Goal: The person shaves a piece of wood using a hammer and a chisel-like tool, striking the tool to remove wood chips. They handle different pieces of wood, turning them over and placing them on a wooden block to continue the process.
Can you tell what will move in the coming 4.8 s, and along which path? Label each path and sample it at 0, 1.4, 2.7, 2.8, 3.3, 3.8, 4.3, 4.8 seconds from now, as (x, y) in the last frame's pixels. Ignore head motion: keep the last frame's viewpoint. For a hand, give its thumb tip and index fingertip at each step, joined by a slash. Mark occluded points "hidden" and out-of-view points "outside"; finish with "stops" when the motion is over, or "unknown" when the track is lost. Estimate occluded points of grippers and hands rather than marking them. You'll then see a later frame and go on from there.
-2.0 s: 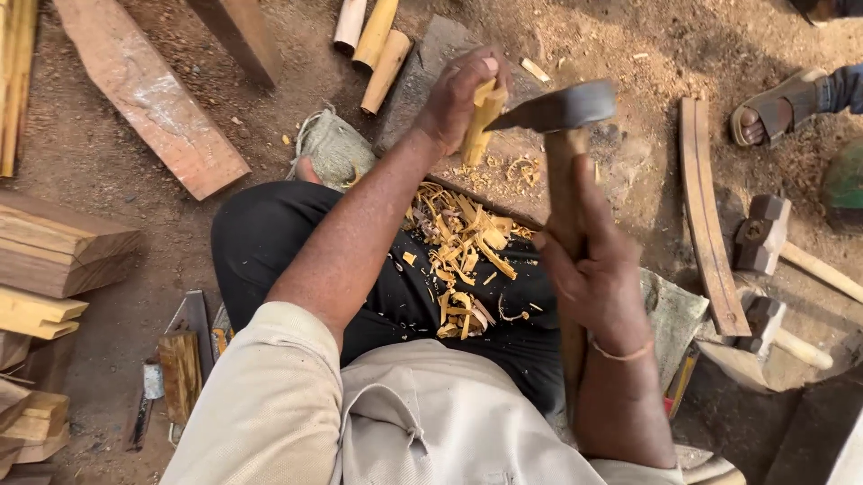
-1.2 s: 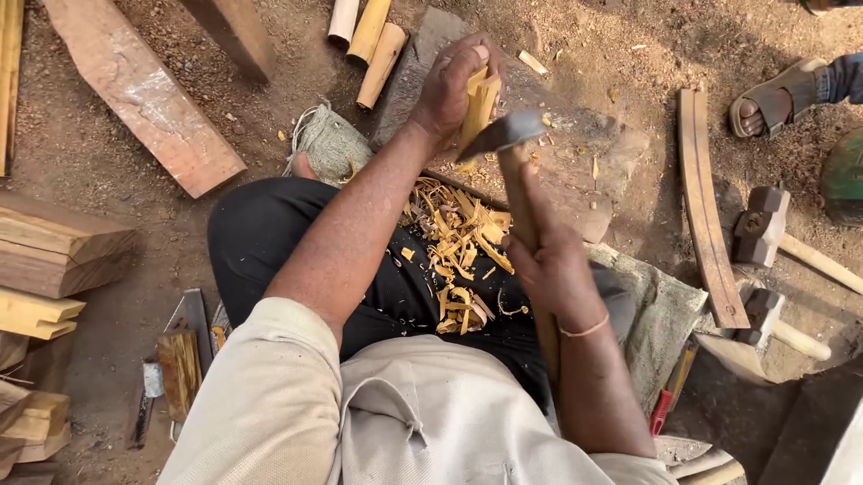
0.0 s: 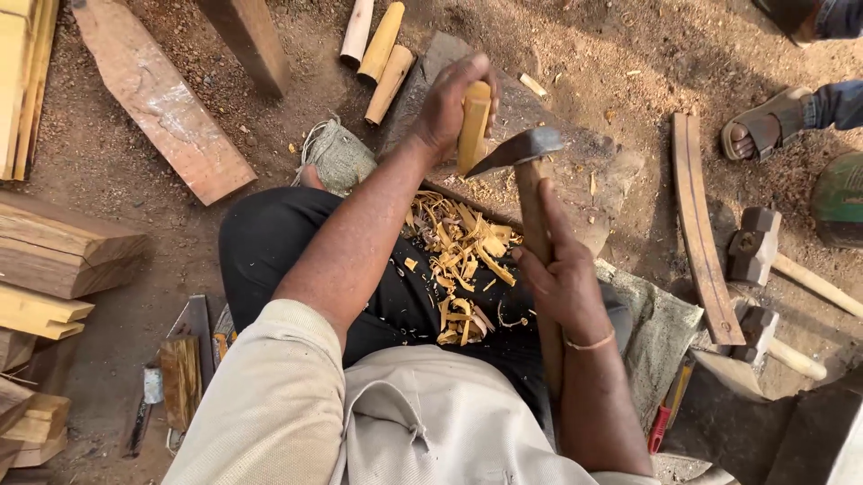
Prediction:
steel adze with wooden handle: (534, 216) (525, 216) (563, 216) (512, 216) (612, 212) (632, 216) (642, 215) (599, 210)
left hand: (477, 58)/(489, 89) (494, 83)/(489, 96) (484, 68)/(483, 81) (483, 69)/(482, 82) (488, 89)/(490, 103) stops
right hand: (516, 257)/(544, 186) (522, 248)/(539, 171) (543, 242)/(596, 180) (506, 250)/(528, 183) (572, 254)/(640, 184) (579, 254)/(666, 181) (584, 254)/(671, 176) (559, 246)/(622, 173)

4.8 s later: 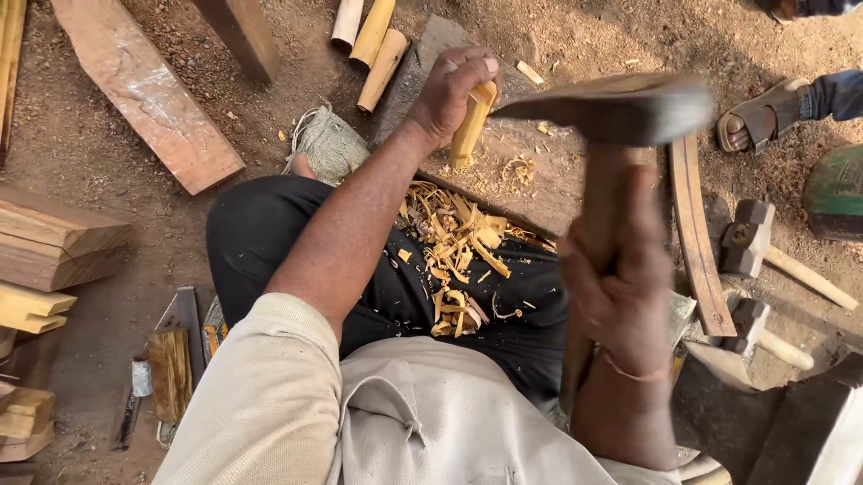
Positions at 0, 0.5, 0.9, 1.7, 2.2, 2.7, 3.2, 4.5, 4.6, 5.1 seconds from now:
steel adze with wooden handle: (607, 202) (557, 208) (598, 201) (523, 207) (511, 202) (583, 224) (588, 220) (546, 197) stops
yellow faceted wooden handle blank: (472, 124) (471, 120) (467, 116) (460, 103) (460, 106) (497, 93) (516, 103) (427, 112) (431, 127) (456, 115)
left hand: (489, 73)/(491, 91) (486, 66)/(490, 86) (480, 57)/(486, 76) (457, 23)/(480, 65) (475, 44)/(481, 76) (497, 49)/(509, 14) (507, 136)/(499, 106) (409, 126)/(397, 93) (414, 125)/(404, 88) (459, 127)/(448, 93)
right hand: (564, 238)/(633, 165) (547, 251)/(611, 183) (561, 242)/(623, 174) (515, 243)/(539, 175) (507, 239)/(534, 174) (561, 251)/(610, 195) (563, 245)/(607, 192) (524, 231)/(562, 168) (528, 231)/(566, 168) (525, 239)/(560, 172)

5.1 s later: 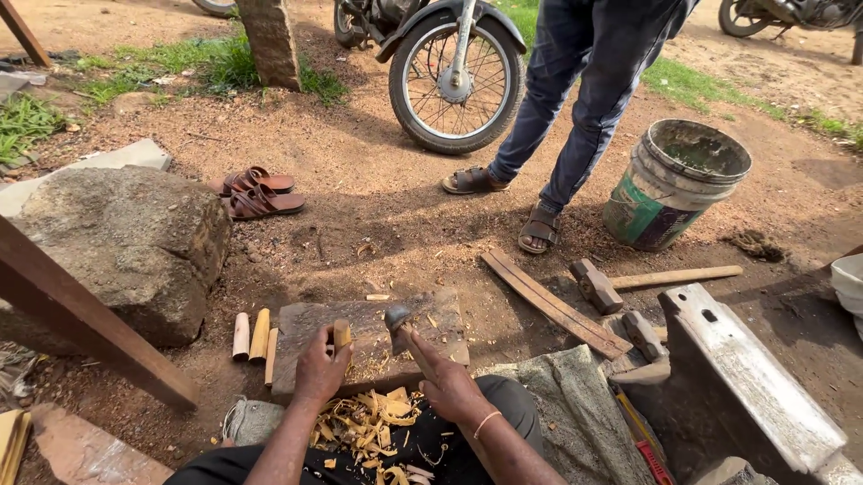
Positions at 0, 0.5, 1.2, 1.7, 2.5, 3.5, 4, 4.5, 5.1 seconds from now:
steel adze with wooden handle: (418, 353) (426, 356) (427, 358) (428, 356) (431, 352) (433, 339) (438, 329) (446, 340) (453, 349)
yellow faceted wooden handle blank: (343, 341) (338, 343) (357, 356) (350, 357) (350, 341) (372, 342) stops
left hand: (351, 346)/(335, 331) (346, 350)/(332, 337) (364, 361)/(351, 344) (360, 355)/(350, 349) (344, 357)/(327, 345) unknown
right hand: (428, 387)/(415, 329) (427, 384)/(419, 327) (425, 385)/(420, 328) (424, 382)/(420, 326) (429, 381)/(427, 319) (430, 365)/(432, 308) (433, 356)/(436, 299) (441, 365)/(444, 306) (448, 380)/(450, 318)

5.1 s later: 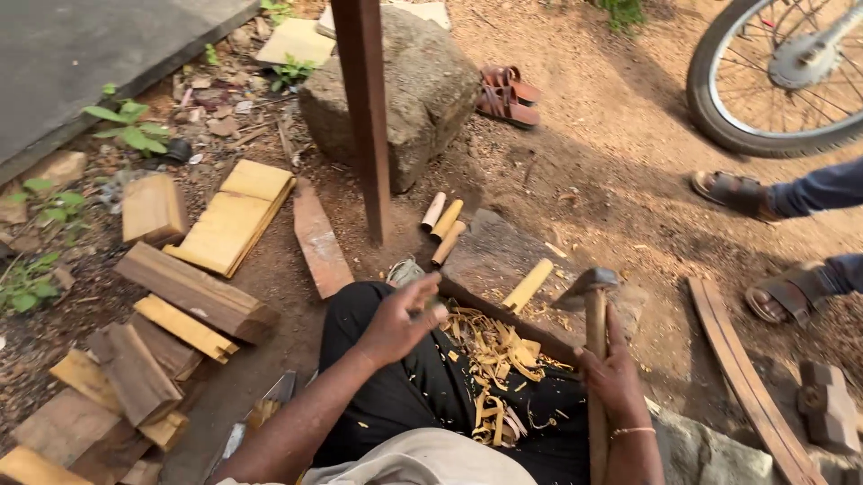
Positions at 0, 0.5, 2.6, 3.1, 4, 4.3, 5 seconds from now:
left hand: (442, 311)/(435, 276) (402, 272)/(379, 231) (213, 242)/(236, 219) (514, 369)/(527, 362) (420, 236)/(437, 240) (424, 262)/(434, 276) (458, 290)/(477, 304)

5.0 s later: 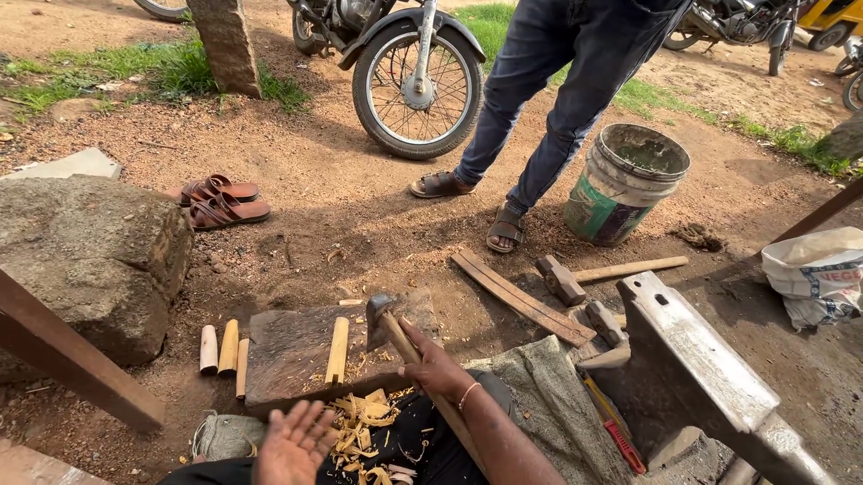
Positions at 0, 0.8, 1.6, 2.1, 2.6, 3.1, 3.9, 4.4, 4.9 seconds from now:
steel adze with wooden handle: (409, 350) (408, 349) (417, 366) (419, 364) (419, 362) (432, 364) (429, 363) (431, 360) (430, 354)
yellow faceted wooden handle blank: (337, 350) (337, 350) (337, 350) (337, 350) (337, 350) (337, 350) (344, 355) (290, 359) (288, 377)
left hand: (275, 410)/(308, 404) (382, 366)/(378, 306) (297, 318)/(334, 303) (316, 352)/(338, 341) (249, 381)/(303, 363) (250, 375)/(295, 356) (357, 360)/(335, 343) (269, 342)/(306, 326) (268, 365)/(287, 355)
right hand: (399, 374)/(402, 317) (400, 371)/(399, 325) (410, 388)/(400, 342) (415, 390)/(406, 344) (417, 391)/(409, 345) (430, 392)/(420, 346) (430, 393)/(415, 350) (430, 390)/(417, 346) (429, 385)/(419, 338)

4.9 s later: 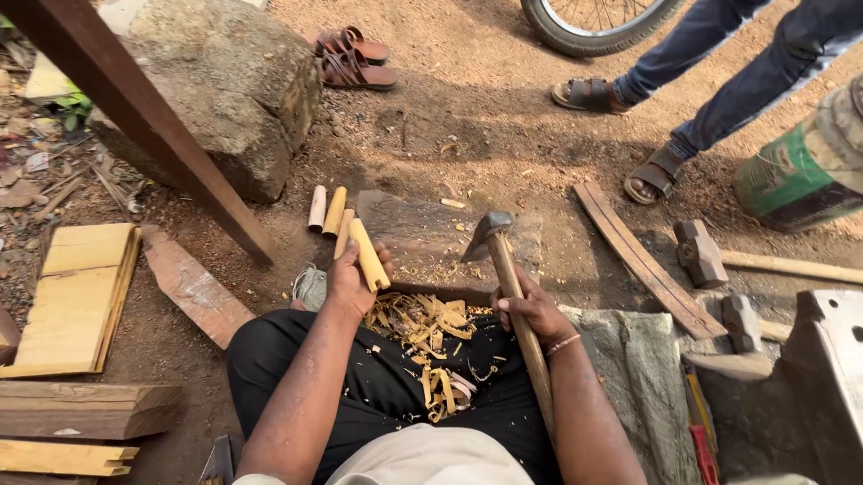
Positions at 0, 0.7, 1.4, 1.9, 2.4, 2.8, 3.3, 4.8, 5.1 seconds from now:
steel adze with wooden handle: (508, 275) (505, 283) (497, 284) (506, 284) (499, 287) (504, 290) stops
yellow faceted wooden handle blank: (368, 256) (352, 265) (272, 113) (338, 241) (369, 299) (383, 326) (366, 327) (371, 325) (380, 323)
left hand: (352, 240)/(370, 236) (345, 249)/(371, 244) (239, 97)/(282, 77) unknown

